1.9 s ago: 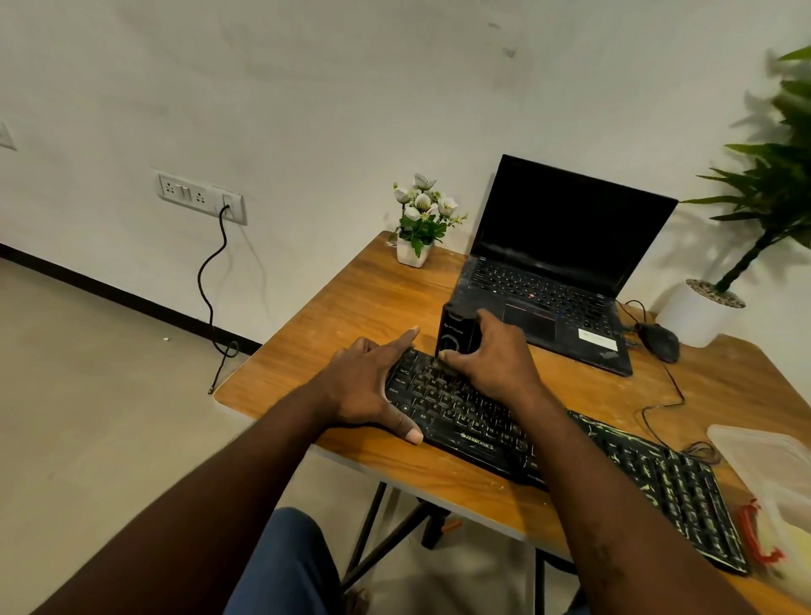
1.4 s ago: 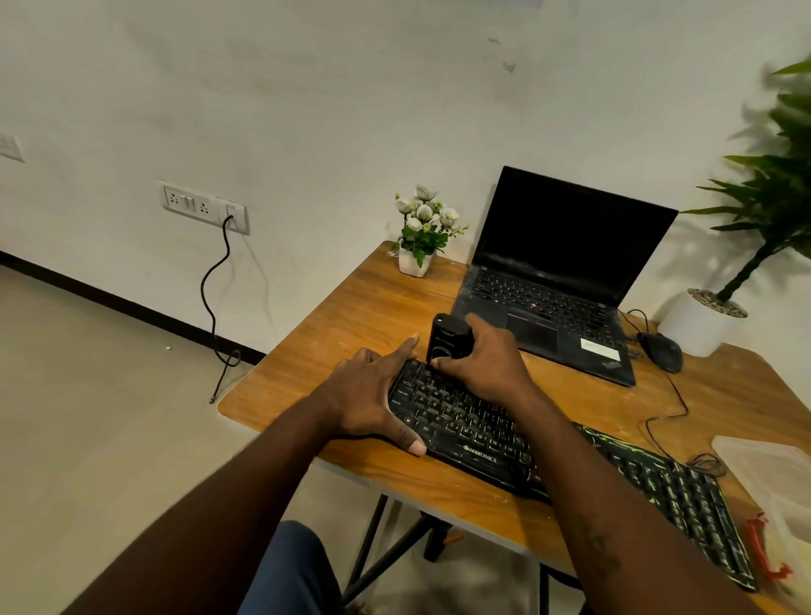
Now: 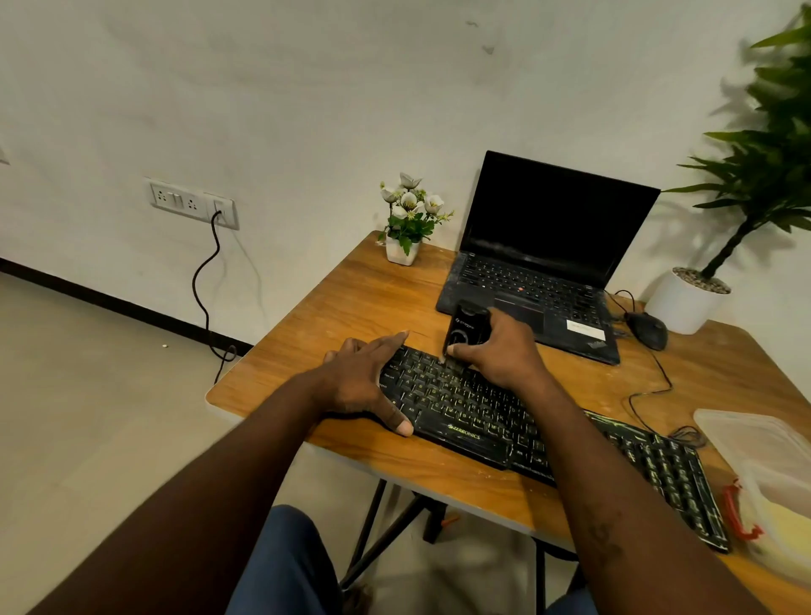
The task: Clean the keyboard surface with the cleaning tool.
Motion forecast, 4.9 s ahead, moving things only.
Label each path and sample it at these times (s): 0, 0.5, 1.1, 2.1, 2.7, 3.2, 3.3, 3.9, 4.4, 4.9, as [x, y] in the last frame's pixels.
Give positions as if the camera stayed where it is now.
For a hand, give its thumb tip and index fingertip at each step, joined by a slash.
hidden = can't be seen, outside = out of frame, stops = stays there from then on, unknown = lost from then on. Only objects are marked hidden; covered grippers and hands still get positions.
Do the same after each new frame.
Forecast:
black keyboard cleaning brush tool: [465, 331] [458, 334] [446, 346] [456, 330] [501, 335] [488, 344] [476, 333] [456, 323] [439, 331] [427, 322]
left hand: [410, 429]/[405, 329] [411, 429]/[404, 330] [411, 428]/[395, 316] [413, 430]/[399, 321] stops
right hand: [451, 352]/[473, 318] [444, 355]/[460, 320] [435, 367]/[448, 338] [442, 348]/[464, 314] [489, 357]/[505, 321] [478, 367]/[487, 330] [467, 357]/[478, 320] [447, 351]/[457, 310] [433, 355]/[441, 322] [419, 346]/[427, 311]

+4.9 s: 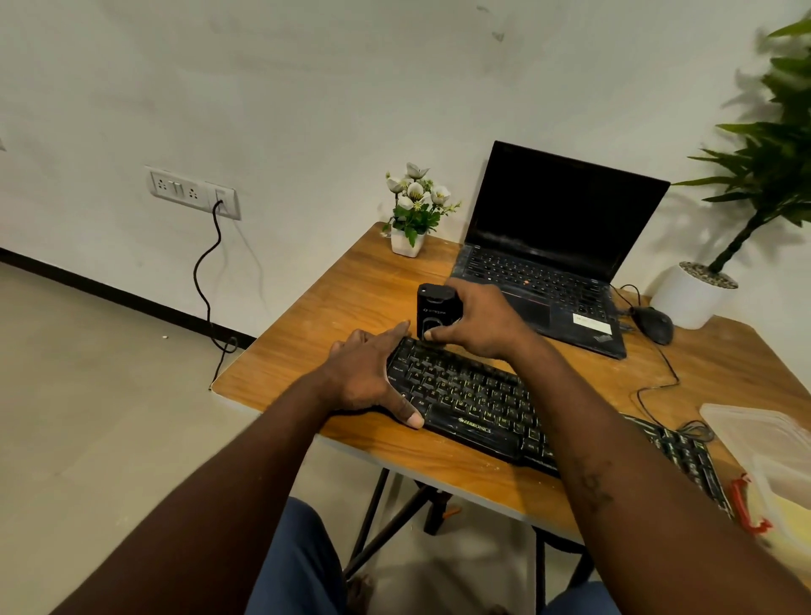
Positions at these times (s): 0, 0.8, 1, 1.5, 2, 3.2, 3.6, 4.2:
black keyboard cleaning brush tool: [436, 313] [461, 338] [483, 334] [453, 332] [418, 330] [490, 359] [431, 356] [430, 366]
right hand: [427, 338]/[436, 302] [452, 364]/[457, 329] [470, 355]/[480, 318] [440, 359]/[449, 321] [407, 353]/[421, 323] [473, 387]/[483, 349] [422, 379]/[432, 348] [421, 390]/[430, 358]

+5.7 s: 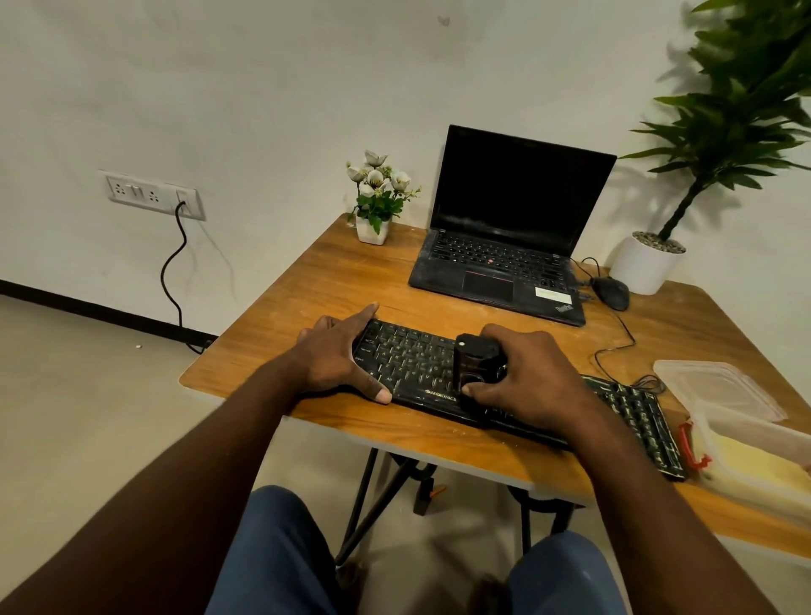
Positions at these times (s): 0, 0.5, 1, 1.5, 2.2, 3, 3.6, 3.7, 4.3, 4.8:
black keyboard cleaning brush tool: [476, 366] [424, 323] [394, 339] [394, 332] [370, 349] [372, 346] [360, 340] [373, 324] [401, 314] [387, 317]
left hand: [390, 396]/[376, 299] [389, 394]/[375, 298] [385, 401]/[380, 310] [385, 399]/[378, 304] [379, 399]/[375, 323] [378, 397]/[379, 323] [374, 395]/[375, 329] [377, 396]/[378, 327] [385, 399]/[377, 303] [386, 399]/[383, 309]
right hand: [464, 392]/[471, 354] [413, 350]/[420, 309] [395, 370]/[390, 330] [396, 362]/[393, 324] [375, 377]/[364, 334] [373, 373]/[366, 332] [361, 367]/[358, 331] [372, 351]/[373, 317] [392, 340]/[397, 304] [382, 343]/[384, 307]

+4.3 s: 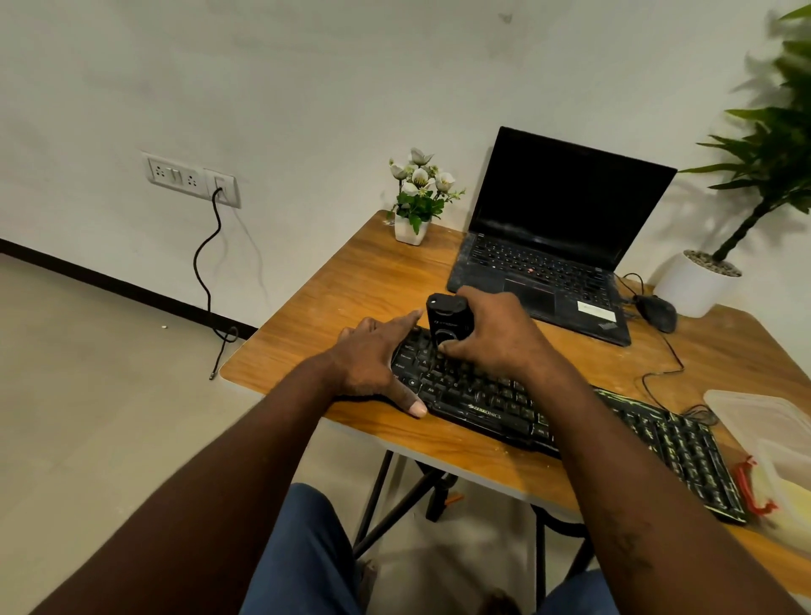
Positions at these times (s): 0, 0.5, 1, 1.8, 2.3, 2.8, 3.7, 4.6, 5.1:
black keyboard cleaning brush tool: [449, 322] [432, 324] [448, 316] [456, 303] [467, 314] [462, 342] [429, 325] [501, 349] [484, 353]
right hand: [438, 349]/[445, 311] [426, 351]/[430, 313] [441, 340]/[448, 303] [444, 330]/[454, 292] [456, 339]/[464, 301] [454, 369]/[456, 327] [427, 347]/[436, 318] [488, 372]/[502, 344] [476, 372]/[486, 348]

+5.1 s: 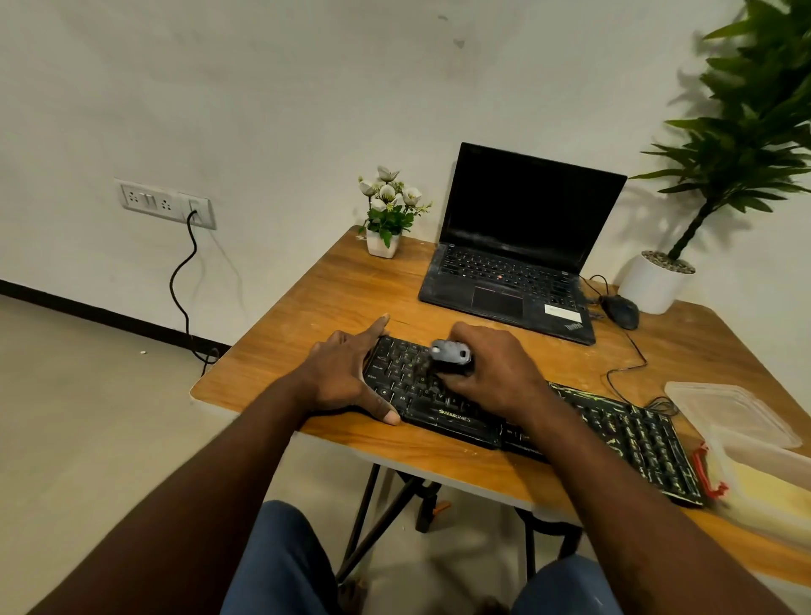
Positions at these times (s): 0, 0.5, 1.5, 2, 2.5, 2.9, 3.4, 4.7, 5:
black keyboard cleaning brush tool: [450, 359] [408, 352] [426, 332] [419, 346] [452, 338] [446, 345] [457, 324] [459, 330] [468, 334]
left hand: [399, 418]/[386, 310] [400, 417]/[385, 312] [400, 418]/[387, 313] [399, 418]/[388, 313] [397, 424]/[395, 320] [431, 427]/[425, 343] [425, 373]/[420, 327] [437, 357]/[442, 352] [439, 353]/[440, 355]
right hand: [443, 378]/[451, 354] [407, 372]/[413, 346] [420, 358]/[421, 319] [414, 373]/[413, 336] [445, 367]/[444, 326] [440, 371]/[440, 333] [447, 345]/[455, 305] [456, 357]/[447, 321] [460, 360]/[456, 326]

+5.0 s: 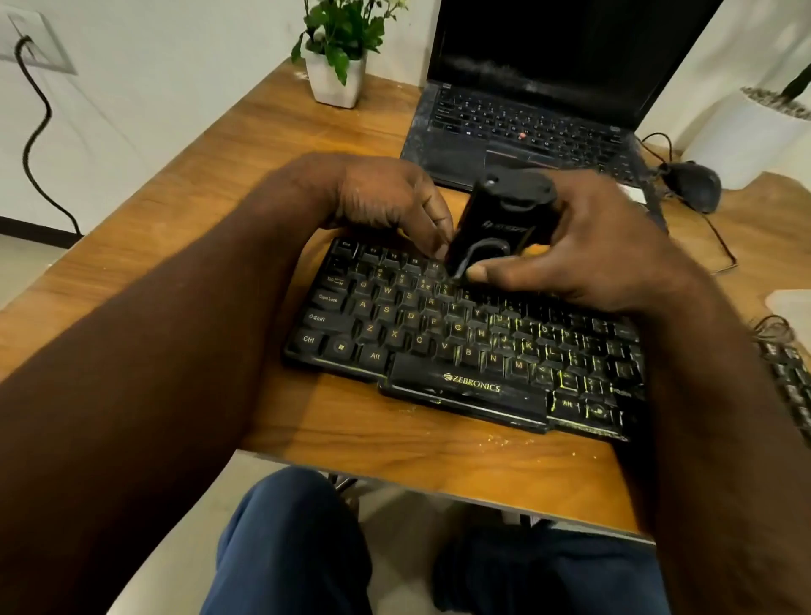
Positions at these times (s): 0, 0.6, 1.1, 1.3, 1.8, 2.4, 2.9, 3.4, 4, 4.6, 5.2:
black keyboard cleaning brush tool: [499, 227] [476, 257] [491, 277] [595, 283] [568, 278] [535, 211] [502, 218] [499, 208] [578, 221] [547, 220] [549, 235]
left hand: [437, 263]/[440, 265] [442, 266]/[444, 266] [455, 265]/[453, 273] [458, 263]/[454, 269] [454, 261]/[454, 266] [464, 262]/[462, 268] [461, 260]/[459, 268] [447, 263]/[451, 270] [462, 267]/[450, 270] stops
right hand: [482, 278]/[475, 213] [460, 293]/[463, 255] [477, 304]/[482, 266] [569, 320]/[575, 278] [541, 316]/[545, 269] [523, 256]/[517, 198] [489, 270]/[483, 202] [480, 247]/[482, 185] [561, 268]/[558, 212] [533, 259]/[539, 190] [551, 284]/[540, 230]

